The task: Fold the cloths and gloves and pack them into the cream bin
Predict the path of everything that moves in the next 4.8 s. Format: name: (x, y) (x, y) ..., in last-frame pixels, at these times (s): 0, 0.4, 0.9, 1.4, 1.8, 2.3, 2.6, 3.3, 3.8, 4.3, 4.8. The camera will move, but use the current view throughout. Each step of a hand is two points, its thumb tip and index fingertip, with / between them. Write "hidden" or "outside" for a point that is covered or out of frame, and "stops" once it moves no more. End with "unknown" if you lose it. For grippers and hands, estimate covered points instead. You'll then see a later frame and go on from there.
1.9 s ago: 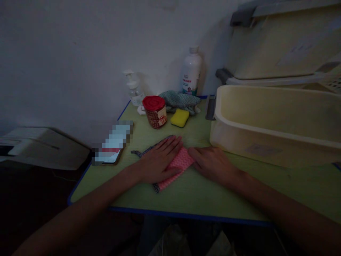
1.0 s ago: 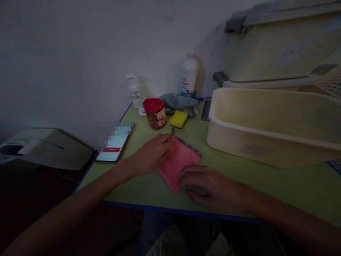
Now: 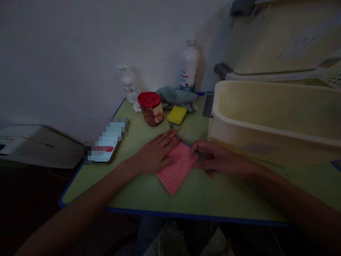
pink cloth with checkered trim: (175, 164) (174, 164) (176, 164) (175, 164) (179, 155) (178, 151) (169, 149) stops
right hand: (194, 166)/(192, 157) (196, 170)/(194, 168) (200, 175)/(199, 174) (196, 159)/(189, 160) (202, 147)/(195, 146) (196, 151)/(204, 121) (197, 155)/(191, 146) (199, 174)/(192, 174) (199, 174)/(193, 176) (196, 175)/(183, 172) (183, 168)/(180, 173)

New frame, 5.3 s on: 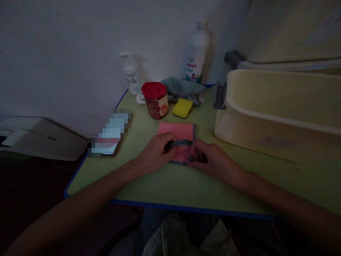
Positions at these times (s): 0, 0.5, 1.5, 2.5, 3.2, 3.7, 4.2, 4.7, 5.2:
left hand: (175, 145)/(175, 149) (176, 144)/(174, 147) (182, 162)/(184, 162) (186, 160)/(185, 161) (178, 151)/(183, 159) (176, 154)/(188, 142) (177, 154)/(188, 142) (177, 155)/(187, 138) (178, 159)/(184, 134)
right hand: (188, 163)/(193, 160) (186, 163)/(183, 163) (195, 163)/(192, 165) (194, 161)/(195, 167) (195, 159)/(188, 162) (196, 161)/(189, 162) (196, 162)/(191, 164) (198, 163)/(193, 165) (196, 166)/(196, 169)

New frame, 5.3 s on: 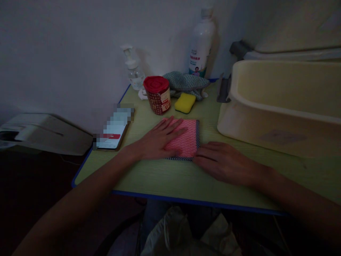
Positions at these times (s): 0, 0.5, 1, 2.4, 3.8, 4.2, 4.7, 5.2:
pink cloth with checkered trim: (179, 138) (182, 140) (182, 140) (183, 139) (184, 139) (184, 139) (183, 136) (187, 138)
left hand: (180, 152)/(187, 127) (178, 150)/(188, 129) (175, 156)/(182, 138) (168, 157)/(175, 154) (194, 147)/(203, 125) (182, 154)/(190, 145) (180, 151)/(183, 144) (173, 147)/(176, 151)
right hand: (197, 159)/(196, 162) (193, 165)/(190, 152) (193, 164)/(188, 145) (203, 158)/(202, 162) (202, 157)/(201, 162) (201, 157)/(194, 160) (204, 145)/(197, 147) (212, 145)/(202, 148)

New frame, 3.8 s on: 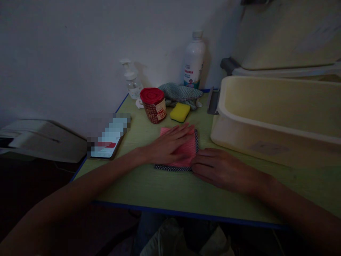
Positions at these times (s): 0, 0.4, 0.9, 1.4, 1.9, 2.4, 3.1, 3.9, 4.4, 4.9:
pink cloth with checkered trim: (177, 148) (177, 148) (177, 145) (180, 148) (182, 163) (185, 164) stops
left hand: (187, 157)/(195, 135) (175, 163)/(184, 154) (173, 161)/(176, 153) (165, 157)/(169, 160) (172, 163)/(166, 171) (172, 151)/(174, 157) (172, 151)/(172, 157) (173, 152)/(172, 149) (176, 154)/(170, 149) (174, 156)/(172, 154)
right hand: (193, 167)/(194, 172) (193, 167)/(187, 169) (196, 155)/(190, 156) (203, 155)/(194, 157) (202, 163)/(194, 166) (200, 158)/(194, 162) (197, 154)/(193, 158) (199, 157)/(195, 151) (199, 156)/(195, 153) (198, 156)/(198, 156)

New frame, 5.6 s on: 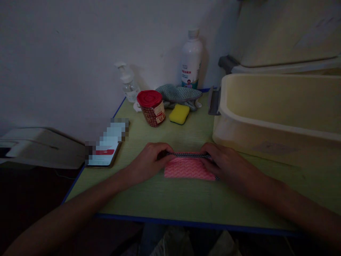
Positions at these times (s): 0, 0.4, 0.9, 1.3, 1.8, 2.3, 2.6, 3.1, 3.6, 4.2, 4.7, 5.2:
left hand: (173, 155)/(174, 158) (173, 156)/(174, 154) (179, 159)/(187, 159) (178, 155)/(185, 153) (178, 154)/(184, 153) (178, 153)/(185, 155) (177, 155)/(183, 157) (195, 183)/(191, 156) (194, 190)/(197, 159) (193, 191)/(189, 155) (180, 189)/(183, 155) (223, 232)/(240, 181)
right hand: (204, 158)/(202, 160) (203, 155)/(198, 157) (199, 159)/(188, 160) (202, 156)/(188, 153) (201, 156)/(189, 155) (199, 156)/(191, 157) (198, 158)/(190, 156) (197, 158)/(190, 155) (189, 166)/(173, 153) (184, 189)/(185, 150) (191, 194)/(188, 153) (179, 193)/(169, 167)

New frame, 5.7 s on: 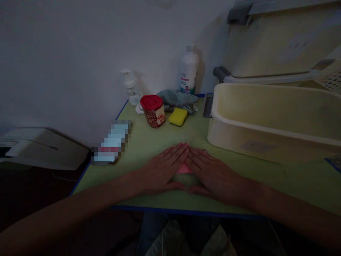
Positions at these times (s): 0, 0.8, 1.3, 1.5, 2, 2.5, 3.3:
pink cloth with checkered trim: (185, 161) (186, 162) (187, 161) (187, 161) (187, 161) (190, 156) (327, 122)
left hand: (184, 189)/(188, 152) (173, 195)/(189, 165) (172, 193)/(189, 167) (172, 184)/(189, 167) (177, 174)/(187, 162) (174, 156)/(181, 153) (270, 111)/(233, 131)
right hand: (187, 190)/(182, 156) (204, 202)/(190, 160) (207, 199)/(189, 167) (205, 192)/(189, 168) (202, 169)/(190, 161) (207, 160)/(197, 157) unknown

